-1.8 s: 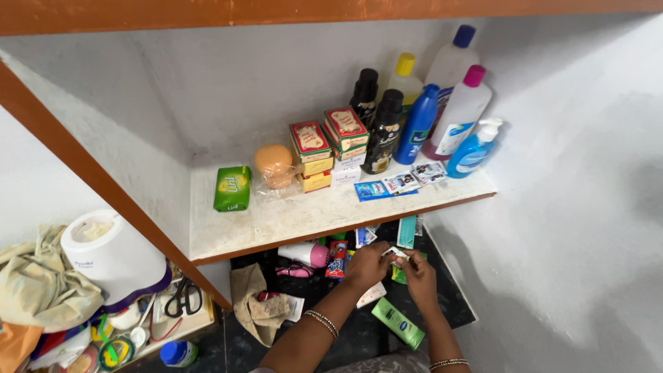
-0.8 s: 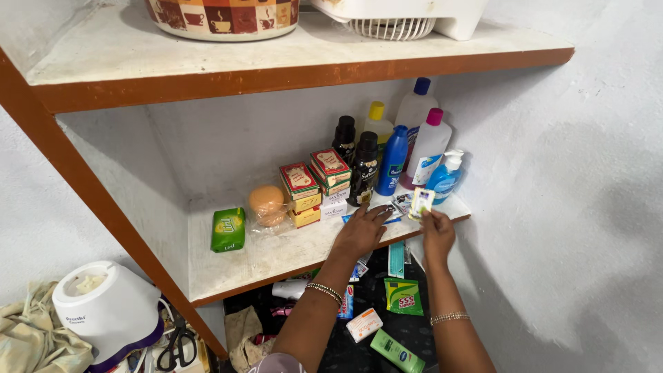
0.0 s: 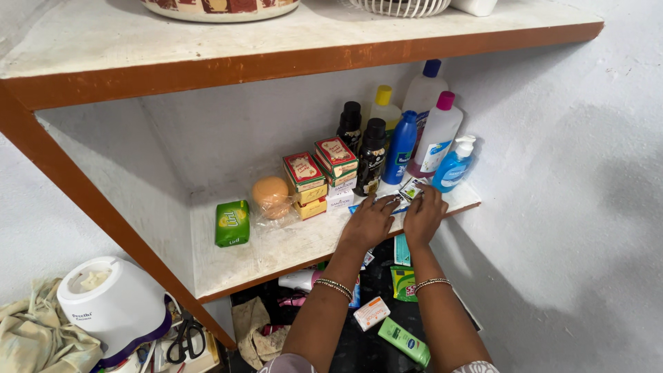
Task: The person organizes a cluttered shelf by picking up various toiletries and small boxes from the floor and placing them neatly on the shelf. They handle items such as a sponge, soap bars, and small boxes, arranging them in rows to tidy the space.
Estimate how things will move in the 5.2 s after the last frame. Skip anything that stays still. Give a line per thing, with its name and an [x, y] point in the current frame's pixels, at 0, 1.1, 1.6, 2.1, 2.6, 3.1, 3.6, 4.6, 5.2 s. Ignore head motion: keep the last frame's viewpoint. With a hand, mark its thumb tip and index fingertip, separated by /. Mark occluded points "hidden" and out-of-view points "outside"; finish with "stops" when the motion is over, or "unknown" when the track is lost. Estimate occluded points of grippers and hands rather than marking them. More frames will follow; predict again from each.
white and green sachet: [411, 190] [404, 196] [404, 196] [405, 199] [403, 201] [405, 198] stops
right hand: [418, 199]/[417, 187] [414, 197]/[410, 185] [415, 198]/[410, 192] [416, 204]/[411, 198] [414, 211]/[413, 193] [422, 202]/[406, 179] [427, 200]/[406, 180] [416, 198]/[406, 182] [415, 205]/[413, 184]

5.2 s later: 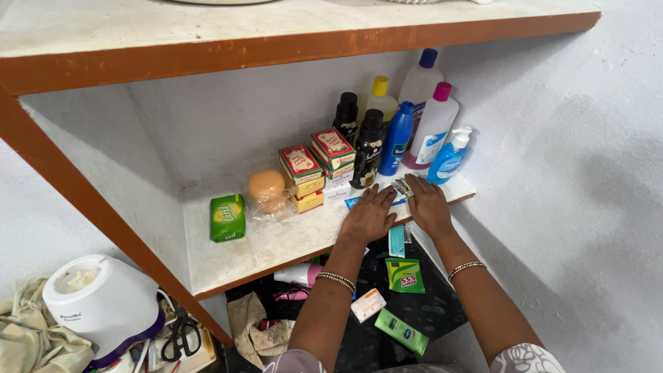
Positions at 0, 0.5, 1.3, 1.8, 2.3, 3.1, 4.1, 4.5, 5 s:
white and green sachet: [402, 188] [400, 190] [424, 185] stops
white and blue shampoo sachet: [364, 251] [364, 251] [364, 251] [364, 251] [361, 255] [376, 268] [390, 279] [428, 245] [399, 195]
left hand: [393, 215]/[392, 191] [396, 217]/[393, 193] [395, 245]/[404, 223] [362, 294]/[361, 271] [357, 293]/[356, 276] [364, 296]/[367, 280] [380, 291]/[376, 271] [413, 248]/[417, 240] [370, 213]/[382, 191]
right hand: [411, 197]/[408, 175] [406, 200]/[406, 179] [401, 244]/[415, 221] [375, 287]/[371, 267] [360, 261]/[357, 240] [377, 291]/[365, 274] [388, 277]/[383, 273] [423, 244]/[421, 237] [401, 195]/[407, 180]

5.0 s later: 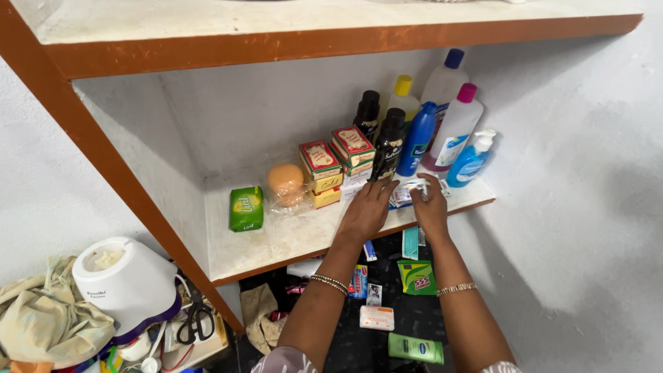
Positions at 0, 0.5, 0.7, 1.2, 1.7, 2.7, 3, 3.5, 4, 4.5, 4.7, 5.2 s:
white and blue shampoo sachet: [374, 294] [374, 294] [374, 294] [374, 294] [374, 294] [375, 279] [380, 276] [418, 253] [446, 200] [428, 178] [429, 179] [420, 181]
left hand: [381, 205]/[394, 183] [385, 199]/[393, 188] [386, 201]/[392, 190] [396, 224]/[396, 218] [375, 299]/[384, 292] [355, 311]/[363, 312] [367, 290]/[364, 276] [411, 255]/[404, 252] [398, 206]/[408, 192] [410, 209]/[408, 186] stops
right hand: [413, 189]/[420, 175] [408, 191]/[404, 182] [407, 193]/[405, 183] [400, 239]/[414, 217] [391, 323]/[395, 299] [374, 292]/[376, 274] [377, 274]/[379, 276] [413, 251]/[410, 249] [450, 205]/[449, 201] [434, 179]/[442, 175] [434, 177]/[444, 169] [423, 180]/[419, 177]

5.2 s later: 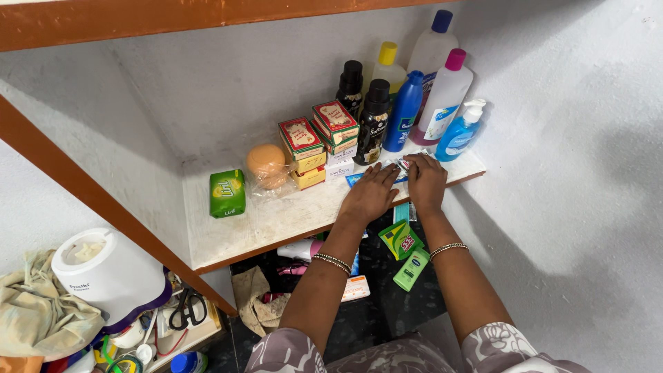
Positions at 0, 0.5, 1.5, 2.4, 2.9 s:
green lotion bottle: [411, 268] [411, 268] [407, 267] [370, 246] [370, 246]
small silvery sachet: [412, 211] [412, 211] [412, 211] [416, 214] [412, 239]
left hand: [396, 190]/[396, 169] [398, 191]/[399, 167] [380, 272]/[391, 260] [388, 267]/[392, 250] [388, 274]/[393, 261]
right hand: [412, 162]/[407, 158] [417, 169]/[415, 150] [405, 268]/[414, 251] [409, 234]/[407, 211] [408, 266]/[402, 247]

